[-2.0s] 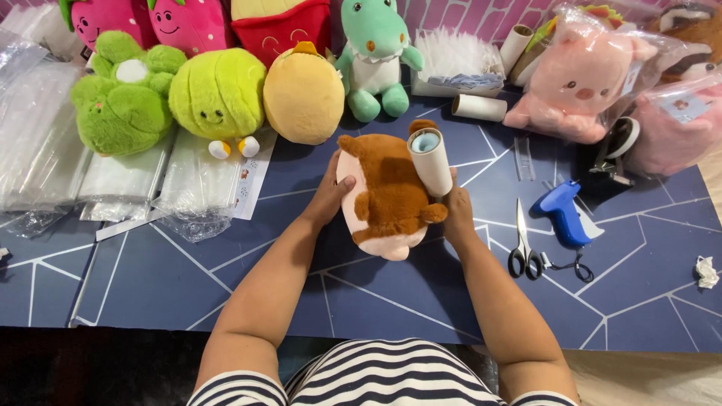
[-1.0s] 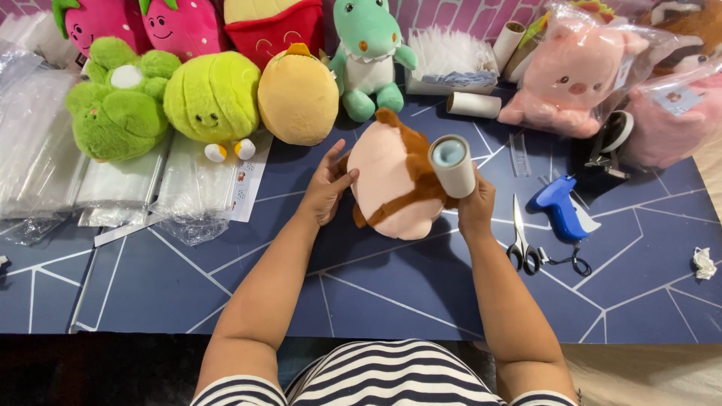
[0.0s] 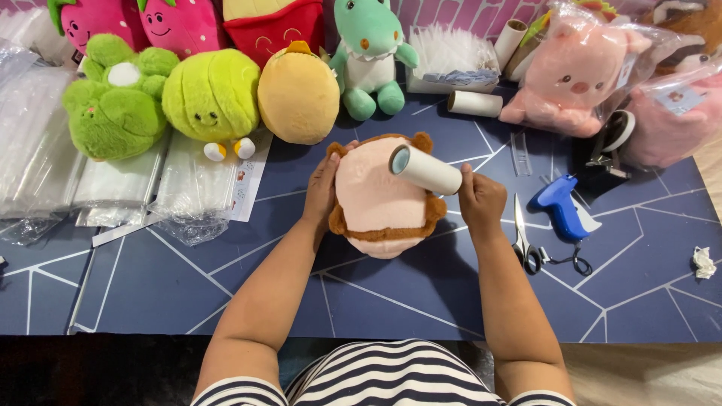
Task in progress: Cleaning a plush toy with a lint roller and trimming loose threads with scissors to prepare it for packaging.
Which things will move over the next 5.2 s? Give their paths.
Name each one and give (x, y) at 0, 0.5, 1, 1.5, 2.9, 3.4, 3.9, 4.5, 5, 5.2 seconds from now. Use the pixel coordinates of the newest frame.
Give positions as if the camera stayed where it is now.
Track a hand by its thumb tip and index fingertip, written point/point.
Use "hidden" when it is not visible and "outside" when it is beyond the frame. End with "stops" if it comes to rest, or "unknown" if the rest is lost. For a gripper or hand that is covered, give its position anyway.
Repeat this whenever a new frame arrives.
lint roller with light blue handle: (435, 174) (442, 164) (470, 140) (441, 158) (430, 167) stops
left hand: (336, 154)/(354, 146) (335, 155)/(352, 147) (328, 154)/(346, 144) (328, 154)/(348, 145) (317, 153)/(339, 146) (311, 167)/(322, 156) (303, 178)/(315, 165) (311, 166)/(326, 164) (388, 179)/(385, 155) (394, 172)/(396, 163)
right hand: (466, 166)/(466, 200) (475, 162)/(469, 194) (503, 155)/(473, 178) (459, 178)/(465, 174) (410, 166)/(410, 157) (410, 160)/(410, 160) (407, 163)/(411, 151) (423, 148)/(420, 152) (400, 163)/(397, 166) (404, 165)/(395, 166)

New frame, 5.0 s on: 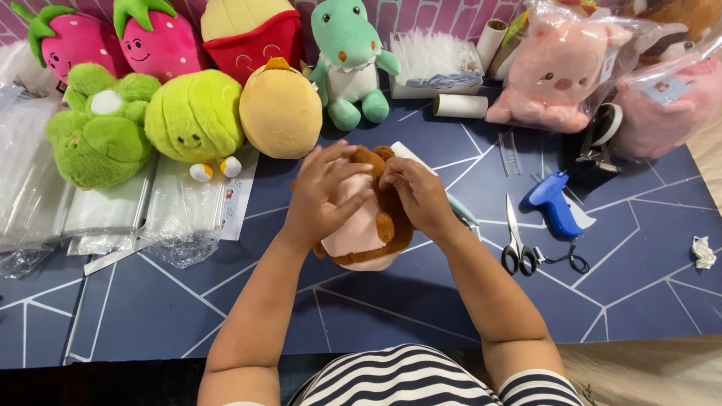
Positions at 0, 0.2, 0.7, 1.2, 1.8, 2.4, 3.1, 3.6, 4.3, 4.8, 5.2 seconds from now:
brown and pink monkey plush: (365, 214) (367, 216) (364, 217) (364, 217) (362, 221) (364, 223) (364, 225) (365, 225) (365, 225) (367, 219) (381, 208)
black-handled scissors: (516, 240) (516, 240) (517, 240) (519, 240) (516, 239) (517, 236) (482, 237) (431, 208) (430, 207) (518, 209) (531, 244)
left hand: (374, 191)/(369, 168) (380, 183)/(381, 175) (366, 170)/(365, 172) (364, 165)/(365, 170) (361, 166)/(362, 170) (362, 167)/(365, 170) (369, 172)/(368, 180) (372, 170)/(374, 176) (371, 170)/(373, 176) (365, 163)/(367, 172) (333, 146)/(348, 149)
right hand: (387, 173)/(384, 176) (390, 175)/(382, 177) (462, 168)/(462, 163) (528, 266)/(536, 258) (526, 260)/(535, 253) (530, 261)/(534, 246) (496, 265)/(502, 234) (453, 231)/(454, 203) (456, 230)/(456, 206) (522, 238)/(531, 220) (530, 260)/(540, 258)

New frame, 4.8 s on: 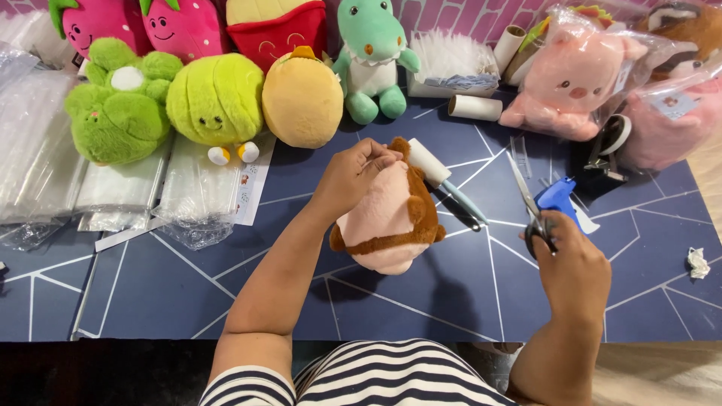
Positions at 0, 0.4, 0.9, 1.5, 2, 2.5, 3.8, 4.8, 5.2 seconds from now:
brown and pink monkey plush: (386, 211) (401, 200) (401, 200) (413, 181) (373, 190) (376, 187) stops
lint roller with light blue handle: (437, 170) (437, 170) (437, 170) (437, 170) (437, 169) (450, 136) (425, 208) (424, 225) (372, 222)
black-handled scissors: (532, 210) (537, 246) stops
left hand: (393, 154)/(392, 164) (363, 135)/(376, 140) (321, 162)/(291, 129) (382, 222)/(368, 190) (331, 177)/(296, 153) (372, 226)/(350, 163) (365, 217)/(372, 196) (352, 209)/(362, 189) (304, 190)/(361, 194)
right hand: (534, 238)/(543, 221) (534, 262)/(544, 260) (463, 233)/(457, 223) (407, 238)/(430, 199) (447, 177)/(451, 163) (462, 166)/(471, 162) (455, 185)/(446, 205) (463, 208)/(456, 209) (401, 203)/(422, 205)

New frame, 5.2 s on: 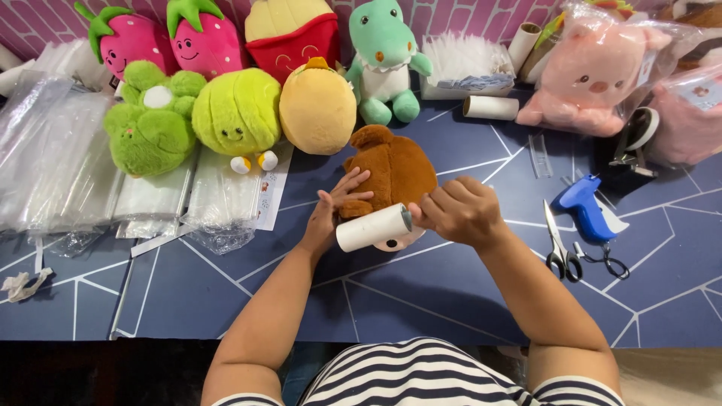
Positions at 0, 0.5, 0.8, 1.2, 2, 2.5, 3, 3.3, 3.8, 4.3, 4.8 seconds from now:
lint roller with light blue handle: (385, 224) (406, 166) (487, 221) (504, 231) (452, 209) (454, 210) (438, 183) (392, 194) (429, 195) (436, 192) (452, 145)
left hand: (319, 195)/(374, 197) (376, 228)/(367, 200) (389, 237)/(384, 205) (424, 229)/(434, 209) (433, 173)/(440, 196) (411, 145)/(442, 173) (372, 213)/(371, 174) (373, 247)/(364, 171) (370, 249)/(354, 166) (388, 232)/(364, 169) (385, 227)/(361, 169)
right hand: (412, 204)/(434, 206) (461, 150)/(471, 178) (532, 204)/(508, 218) (546, 208)/(512, 224) (488, 193)/(475, 213) (489, 195)/(475, 215) (488, 171)/(482, 198) (426, 181)/(451, 203) (476, 178)/(485, 212) (474, 180)/(481, 208) (483, 143)/(468, 175)

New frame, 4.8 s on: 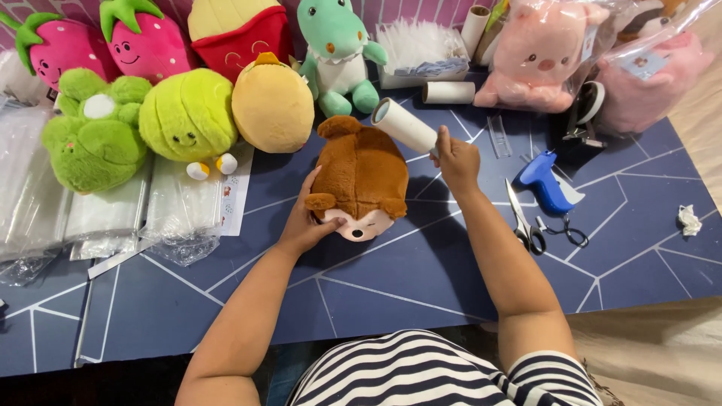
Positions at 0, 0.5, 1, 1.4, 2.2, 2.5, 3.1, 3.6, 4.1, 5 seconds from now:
brown and pink monkey plush: (360, 179) (354, 176) (352, 184) (357, 189) (363, 191) (371, 194) (377, 195) (372, 186) (355, 178) (349, 177)
lint roller with light blue handle: (413, 132) (402, 197) (406, 179) (411, 159) (387, 207) (387, 165) (381, 179) (370, 238) (379, 195) (410, 154)
left hand: (352, 219)/(322, 163) (344, 209)/(317, 160) (343, 224)/(308, 168) (363, 239)/(310, 174) (379, 242)/(296, 190) (384, 244)/(306, 194) (386, 244)/(302, 202) (381, 242)/(296, 193) (357, 228)/(309, 168) (332, 221)/(306, 176)
right hand: (443, 127)/(432, 160) (424, 173)/(426, 200) (438, 165)/(446, 195) (451, 153)/(451, 186) (432, 193)/(446, 216) (438, 150)/(457, 175) (434, 161)/(454, 188) (407, 220)/(436, 234) (419, 175)/(434, 200) (442, 142)/(431, 176)

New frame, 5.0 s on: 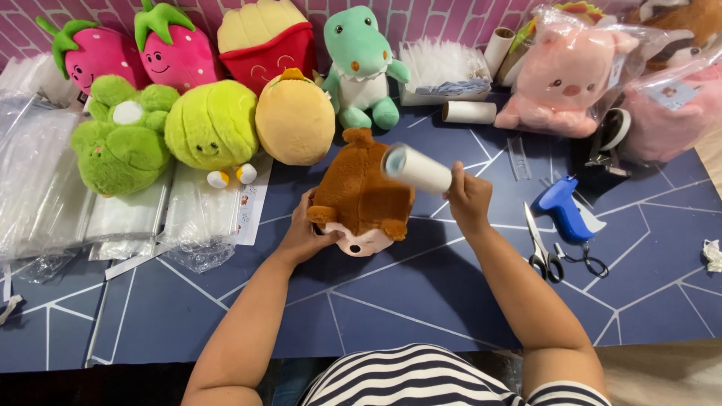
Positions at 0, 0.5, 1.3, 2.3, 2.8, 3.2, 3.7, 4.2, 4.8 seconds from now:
lint roller with light blue handle: (426, 174) (407, 221) (419, 193) (400, 203) (412, 163) (404, 206) (395, 212) (409, 169) (415, 167)
left hand: (344, 238)/(321, 190) (341, 228)/(323, 189) (333, 222)/(319, 176) (362, 233)/(333, 201) (362, 235)/(332, 194) stops
right hand: (459, 164)/(446, 197) (434, 195)/(433, 221) (452, 183)/(444, 212) (442, 191)/(450, 218) (452, 161)/(453, 192) (449, 186)/(453, 216) (435, 195)/(446, 220) (446, 164)/(454, 195) (456, 162)/(457, 192)

